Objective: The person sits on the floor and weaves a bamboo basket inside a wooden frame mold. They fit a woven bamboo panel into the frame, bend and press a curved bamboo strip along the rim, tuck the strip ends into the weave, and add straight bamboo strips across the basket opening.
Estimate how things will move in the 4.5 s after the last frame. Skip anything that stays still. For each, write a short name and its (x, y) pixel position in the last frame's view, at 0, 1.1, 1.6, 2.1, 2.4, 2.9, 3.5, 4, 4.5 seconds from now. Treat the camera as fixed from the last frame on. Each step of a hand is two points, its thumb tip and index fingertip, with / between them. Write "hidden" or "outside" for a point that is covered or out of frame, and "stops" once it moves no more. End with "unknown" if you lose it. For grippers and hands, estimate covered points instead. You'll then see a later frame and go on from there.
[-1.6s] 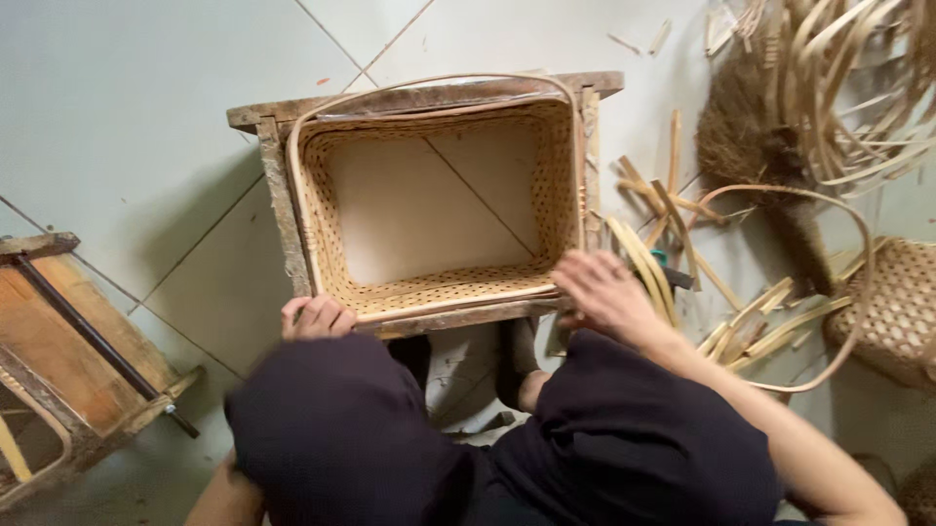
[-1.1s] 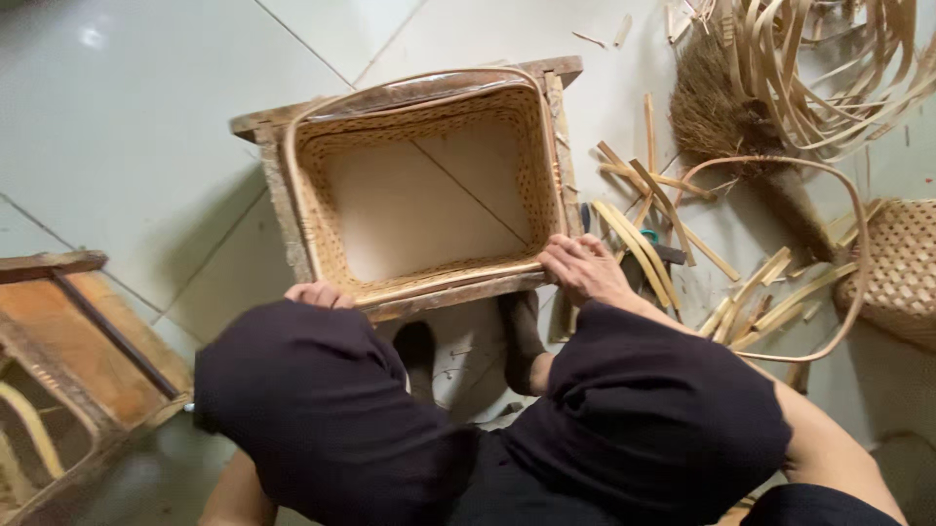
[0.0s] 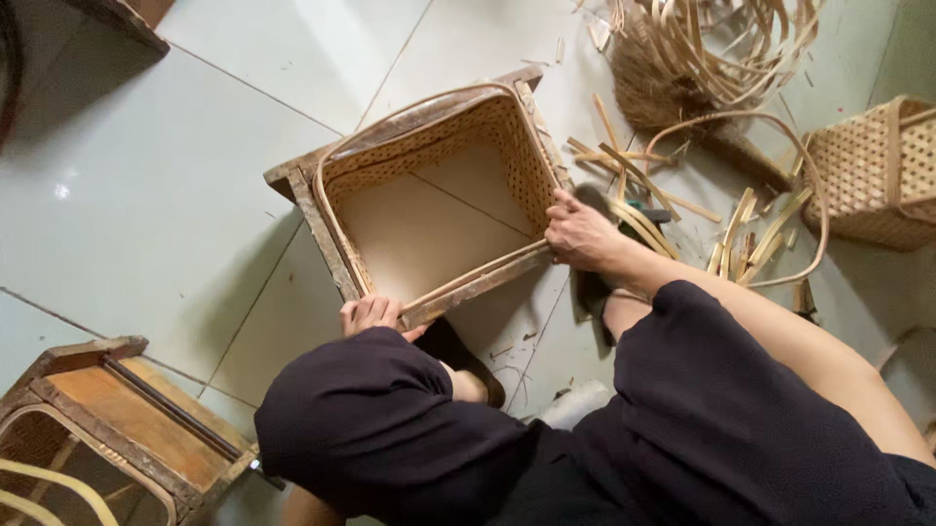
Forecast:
wooden frame mold with woven basket: (431, 202) (424, 157) stops
curved bamboo rim hoop: (436, 197) (440, 196) (449, 204) (450, 205) (449, 203) (447, 195) (440, 208) (438, 214) (433, 218)
left hand: (423, 327)/(399, 304) (401, 292)/(381, 283) (329, 216)/(305, 220) (339, 227)/(307, 225) (351, 249)/(312, 242) (359, 215)/(312, 182) (427, 153)/(433, 136) (429, 152)/(435, 139) (445, 163)/(441, 160)
right hand: (561, 257)/(565, 240) (421, 133)/(417, 130) (432, 151)/(429, 147) (429, 160)/(428, 156) (429, 156)/(427, 153) (425, 150)/(424, 145) (514, 138)/(528, 118) (554, 163)/(554, 149) (548, 162)/(546, 150)

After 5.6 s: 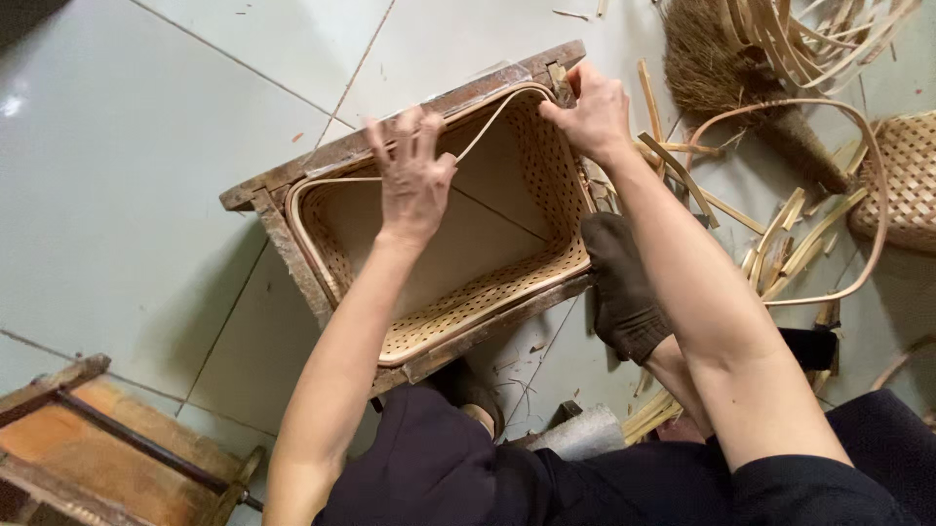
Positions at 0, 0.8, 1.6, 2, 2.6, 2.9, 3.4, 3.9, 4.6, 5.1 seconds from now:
wooden frame mold with woven basket: (427, 219) (435, 230) (445, 206) (448, 203) (430, 219) (433, 217) (449, 199) (441, 202) stops
curved bamboo rim hoop: (433, 225) (444, 219) (437, 234) (437, 234) (419, 237) (420, 237) (450, 219) (452, 213) (445, 221) (453, 216)
left hand: (449, 161)/(441, 175) (452, 163)/(437, 165) (445, 180)/(429, 183) (445, 181)/(432, 176) (518, 309)/(517, 300) (520, 308)/(520, 295) (466, 165)/(405, 102) (466, 152)/(407, 104) (460, 141)/(411, 118) (285, 198)/(272, 191)
right hand: (541, 105)/(567, 82) (590, 149)/(588, 107) (542, 114)/(535, 85) (538, 130)/(533, 101) (574, 266)/(582, 262) (569, 267)/(575, 262) (475, 331)/(468, 321) (465, 334)/(468, 319) (455, 327)/(460, 314) (413, 162)/(408, 152)

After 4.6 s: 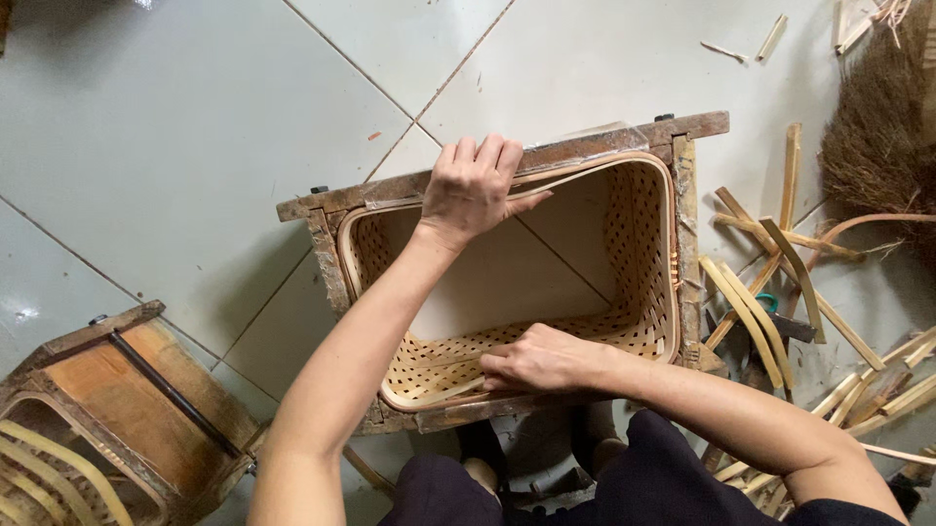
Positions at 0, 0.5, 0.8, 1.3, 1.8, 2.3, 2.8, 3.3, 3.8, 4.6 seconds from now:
curved bamboo rim hoop: (509, 281) (519, 273) (520, 267) (523, 266) (514, 265) (514, 265) (494, 270) (478, 283) (491, 276) (497, 272)
wooden-handled knife: (688, 303) (688, 303) (688, 303) (688, 303) (688, 303) (688, 303) (688, 303) (663, 329) (735, 379) (732, 414)
left hand: (549, 194)/(503, 155) (351, 212)/(339, 207) (354, 213)/(347, 210) (362, 222)/(349, 211) (398, 389)/(399, 382) (395, 384)/(401, 377) (517, 377)/(520, 361) (508, 415)/(514, 378) (529, 376)/(527, 364) (537, 371)/(535, 361)
right hand: (489, 387)/(498, 369) (491, 206)/(488, 196) (494, 186)/(496, 181) (503, 196)/(502, 186) (513, 367)/(513, 353) (514, 359)/(511, 347) (745, 300)/(737, 292) (673, 318)/(683, 293) (704, 343)/(687, 313) (596, 389)/(572, 350)

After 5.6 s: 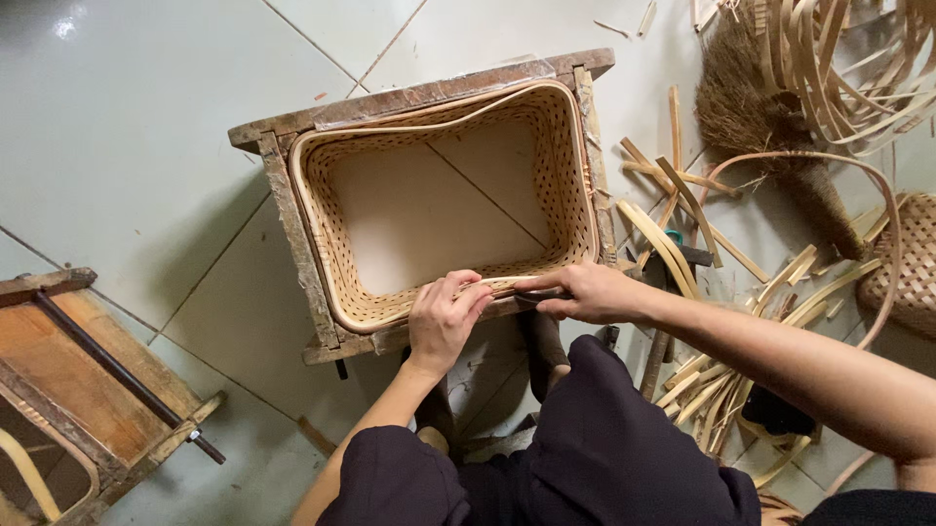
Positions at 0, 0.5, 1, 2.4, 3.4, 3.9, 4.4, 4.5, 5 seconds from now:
curved bamboo rim hoop: (443, 207) (443, 206) (441, 207) (442, 208) (446, 200) (455, 198) (457, 189) (456, 189) (448, 193)
wooden-handled knife: (600, 298) (587, 316) (622, 345) (663, 328) (641, 310) (596, 313) hidden hidden hidden
left hand: (489, 299)/(484, 289) (488, 299)/(483, 290) (486, 302)/(484, 291) (488, 304)/(485, 291) (432, 308)/(424, 275) (501, 317)/(488, 265) (502, 304)/(496, 263) (502, 307)/(496, 263) (502, 306)/(489, 289)
right hand: (539, 309)/(517, 283) (536, 313)/(516, 282) (539, 325)/(519, 285) (582, 319)/(559, 276) (641, 270)/(651, 243) (602, 284)/(602, 277) (338, 225)/(353, 222) (313, 224)/(334, 225) (316, 230)/(324, 230)

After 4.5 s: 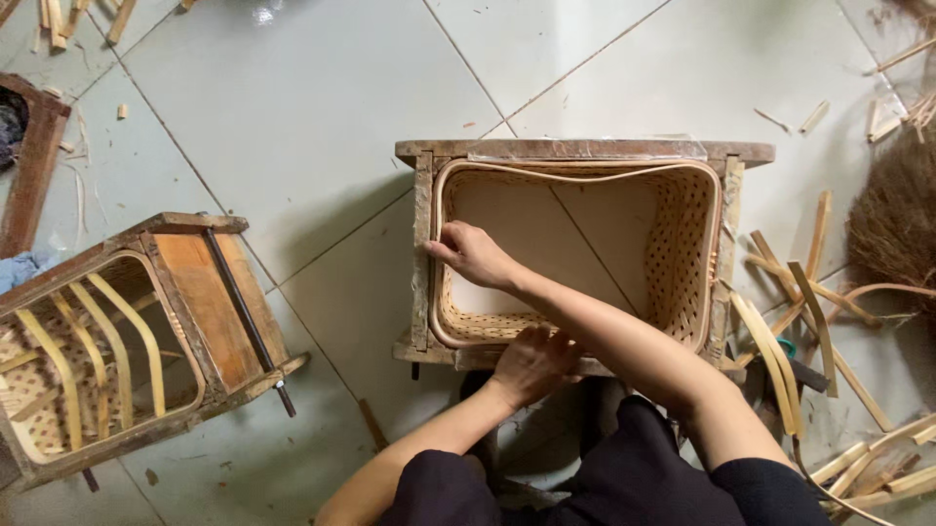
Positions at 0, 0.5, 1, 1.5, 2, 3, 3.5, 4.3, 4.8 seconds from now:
wooden frame mold with woven basket: (573, 254) (570, 261) (500, 222) (515, 204) (521, 241) (537, 311) (523, 307) stops
curved bamboo rim hoop: (575, 256) (569, 262) (527, 311) stops
flat bamboo strip: hidden hidden (747, 356) (737, 351) (748, 334) (778, 320) (612, 267) (581, 255) (572, 263)
left hand: (580, 376)/(587, 331) (579, 374)/(571, 352) (465, 341)/(499, 295) (528, 343)/(549, 289) (561, 399)/(541, 360) (716, 385)/(723, 323) (665, 344)/(662, 332) (623, 301)/(619, 277) (630, 304)/(614, 272)
right hand: (429, 246)/(445, 250) (430, 253)/(435, 253) (780, 333)/(783, 318) (700, 374)/(697, 354) (699, 375)/(699, 353) (868, 135)/(825, 130) (546, 178)/(566, 181) (522, 166)/(522, 155) (510, 182)/(513, 178)

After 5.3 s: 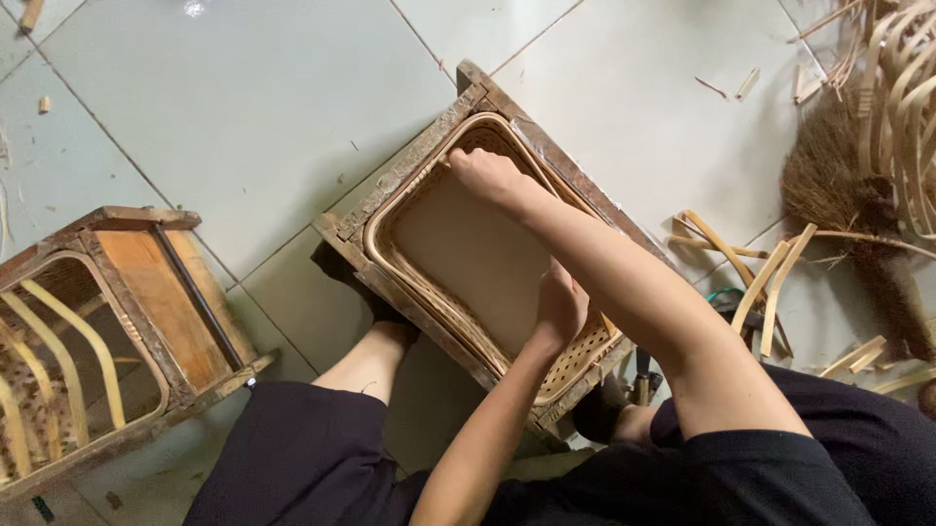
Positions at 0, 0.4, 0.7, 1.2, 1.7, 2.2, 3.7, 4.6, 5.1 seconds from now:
flat bamboo strip: hidden hidden hidden hidden (686, 263) (707, 213) (511, 258) (515, 254) (520, 254)
left hand: (576, 268)/(563, 235) (584, 264)/(590, 270) (577, 267)/(580, 271) (544, 270)/(542, 273) (528, 371)/(530, 357) (504, 385)/(504, 371) (551, 291)/(555, 299) (548, 281)/(552, 291) (553, 269)/(554, 272)
right hand: (459, 166)/(464, 166) (419, 151)/(436, 158) (410, 155)/(428, 158) (406, 188)/(448, 195) (662, 246)/(672, 225) (674, 157)/(668, 143) (445, 182)/(436, 155) (447, 203)/(439, 180) (449, 193)/(442, 175)

